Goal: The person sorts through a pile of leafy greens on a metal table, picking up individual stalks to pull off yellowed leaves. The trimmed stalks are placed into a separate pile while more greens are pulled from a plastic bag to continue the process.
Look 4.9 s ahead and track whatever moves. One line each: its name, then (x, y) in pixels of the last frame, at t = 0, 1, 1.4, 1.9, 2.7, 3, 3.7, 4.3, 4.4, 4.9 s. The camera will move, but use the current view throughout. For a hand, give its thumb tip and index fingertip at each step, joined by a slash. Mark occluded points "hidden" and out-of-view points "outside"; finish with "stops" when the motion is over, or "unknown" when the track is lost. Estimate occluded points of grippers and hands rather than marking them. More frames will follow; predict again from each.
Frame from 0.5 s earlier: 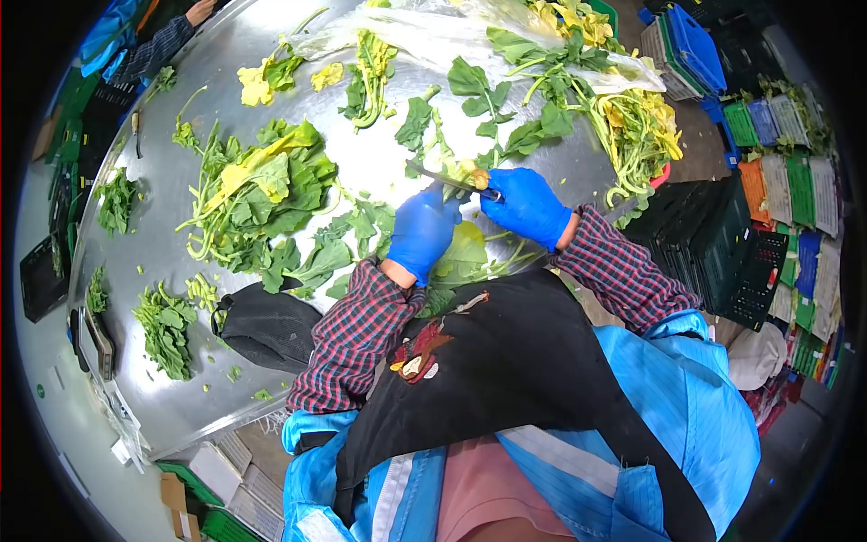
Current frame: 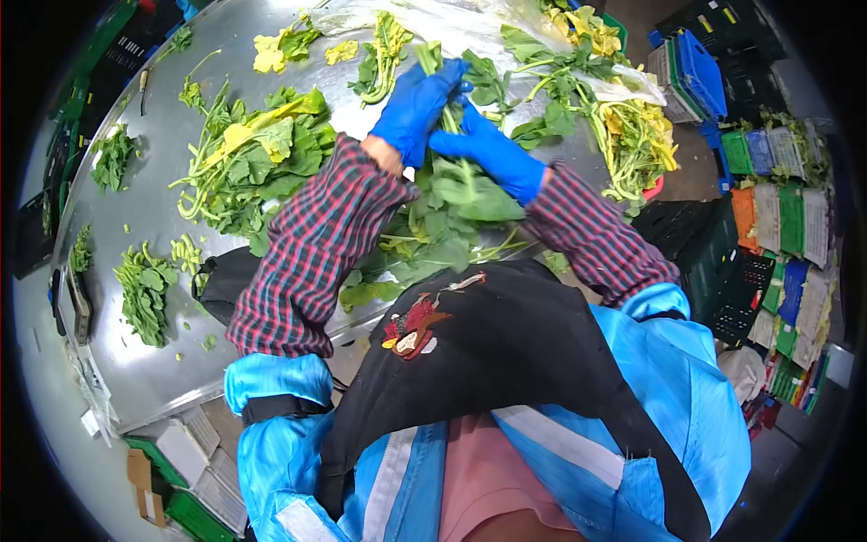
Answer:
bunch of trimmed greens: (455, 156) (356, 167) (179, 254) (147, 280) stops
pile of green and yellowed leafy stalks: (257, 160) (257, 160) (257, 160) (219, 166) (315, 93) (290, 98) stops
branched leafy stalk: hidden hidden hidden hidden hidden hidden hidden (332, 71) (348, 55) (257, 133)
left hand: (456, 64)/(469, 72) (271, 165)/(241, 136) (173, 248)/(168, 224) (154, 295)/(132, 292) (332, 165)/(312, 154) (341, 168)/(318, 156) (313, 214)/(316, 200) (305, 208)/(297, 191) (315, 187)/(306, 170) (318, 167)/(326, 159)
right hand: (439, 133)/(426, 108) (354, 94)/(345, 94) (157, 235)/(156, 213) (219, 188)/(192, 158) (405, 21)/outside (353, 178)/(377, 171) (380, 155)/(375, 147) (352, 125)/(355, 120) (363, 137)/(363, 127) (425, 151)/(425, 149)

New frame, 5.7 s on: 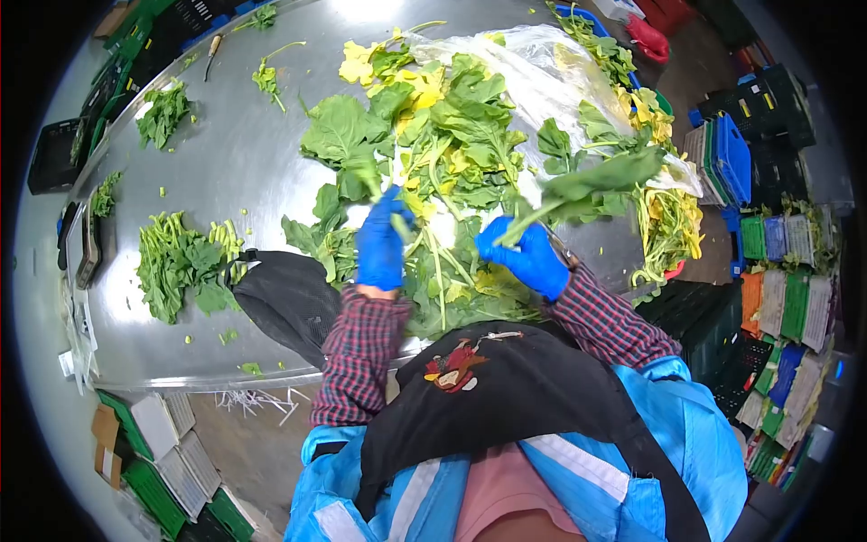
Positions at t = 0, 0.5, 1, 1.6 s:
branched leafy stalk: (377, 187) (377, 250) (393, 162) (375, 184)
stalk with a dark green leaf: (583, 187) (412, 280) hidden hidden
long stalk with a broad leaf: hidden (392, 148) (430, 108) (418, 102)
left hand: (387, 202)/(395, 190) (319, 220)/(331, 204) (426, 197)/(426, 188) (440, 222)/(429, 200)
right hand: (486, 250)/(482, 245) (393, 208)/(401, 196) (440, 218)/(437, 214) (447, 200)/(446, 208)

